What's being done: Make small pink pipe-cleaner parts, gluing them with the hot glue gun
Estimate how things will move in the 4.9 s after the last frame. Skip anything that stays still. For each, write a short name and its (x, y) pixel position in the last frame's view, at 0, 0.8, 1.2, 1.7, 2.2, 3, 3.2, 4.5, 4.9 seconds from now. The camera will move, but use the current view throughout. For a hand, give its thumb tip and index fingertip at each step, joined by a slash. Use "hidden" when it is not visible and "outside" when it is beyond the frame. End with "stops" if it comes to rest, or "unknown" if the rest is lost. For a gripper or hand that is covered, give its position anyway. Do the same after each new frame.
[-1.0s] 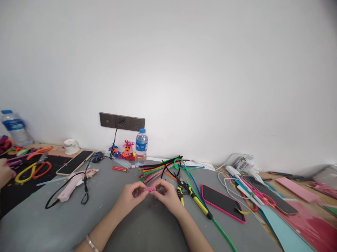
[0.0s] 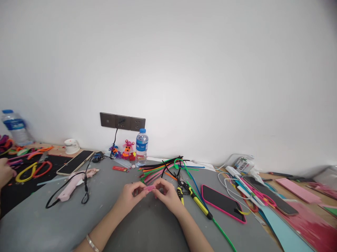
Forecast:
left hand: (148, 189)/(148, 194) (147, 189)/(148, 188) (146, 190)/(147, 191) (146, 189)/(147, 192) (146, 186)/(145, 189) (146, 187)/(147, 187) (146, 188)/(147, 189) (149, 189)/(148, 186) (149, 189)/(148, 187)

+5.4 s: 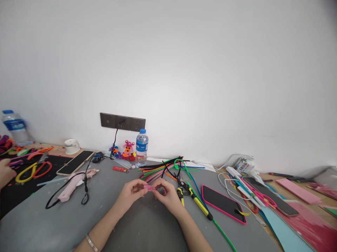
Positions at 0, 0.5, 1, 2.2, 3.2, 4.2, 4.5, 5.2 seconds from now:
left hand: (149, 189)/(147, 186) (149, 190)/(146, 187) (148, 189)/(145, 190) (148, 189)/(144, 191) (141, 180)/(136, 186) (139, 185)/(139, 181) (144, 185)/(142, 177) (141, 182)/(144, 178)

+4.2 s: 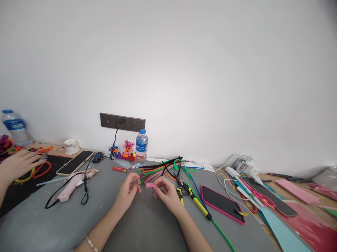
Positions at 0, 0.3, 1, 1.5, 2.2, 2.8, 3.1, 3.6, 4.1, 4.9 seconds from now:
left hand: (139, 185)/(139, 181) (143, 185)/(142, 177) (141, 182)/(144, 178) (146, 190)/(147, 187) stops

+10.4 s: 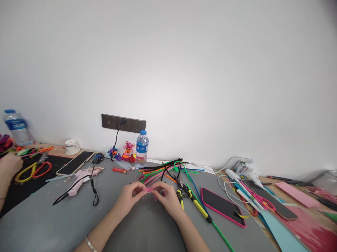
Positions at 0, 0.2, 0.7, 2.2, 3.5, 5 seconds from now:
small folded pink pipe-cleaner piece: (149, 190) (149, 190) (149, 190) (149, 190) (160, 176) (148, 186)
left hand: (146, 191)/(147, 192) (146, 190)/(147, 192) (146, 191)/(147, 192) (146, 190)/(147, 192) (139, 181)/(141, 176) (144, 187)/(146, 189)
right hand: (153, 190)/(151, 190) (153, 190)/(151, 191) (152, 190)/(151, 190) (152, 190)/(151, 191) (164, 177)/(163, 177) (155, 185)/(158, 170)

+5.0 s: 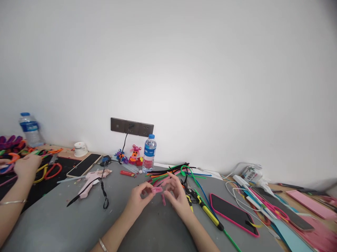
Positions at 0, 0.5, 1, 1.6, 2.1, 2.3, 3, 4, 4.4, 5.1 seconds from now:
small folded pink pipe-cleaner piece: (157, 190) (158, 192) (159, 195) (168, 210) (157, 193) (154, 187) stops
pale pink hot glue gun: (93, 178) (93, 178) (95, 177) (95, 172) (165, 171) (188, 192) (173, 204) (174, 204) stops
right hand: (165, 189)/(167, 174) (88, 186)/(79, 186) (79, 191)/(94, 176) (89, 191)/(92, 182) (159, 181)/(155, 181) (183, 197)/(173, 192) (168, 211)/(161, 213) (168, 210)/(164, 216) stops

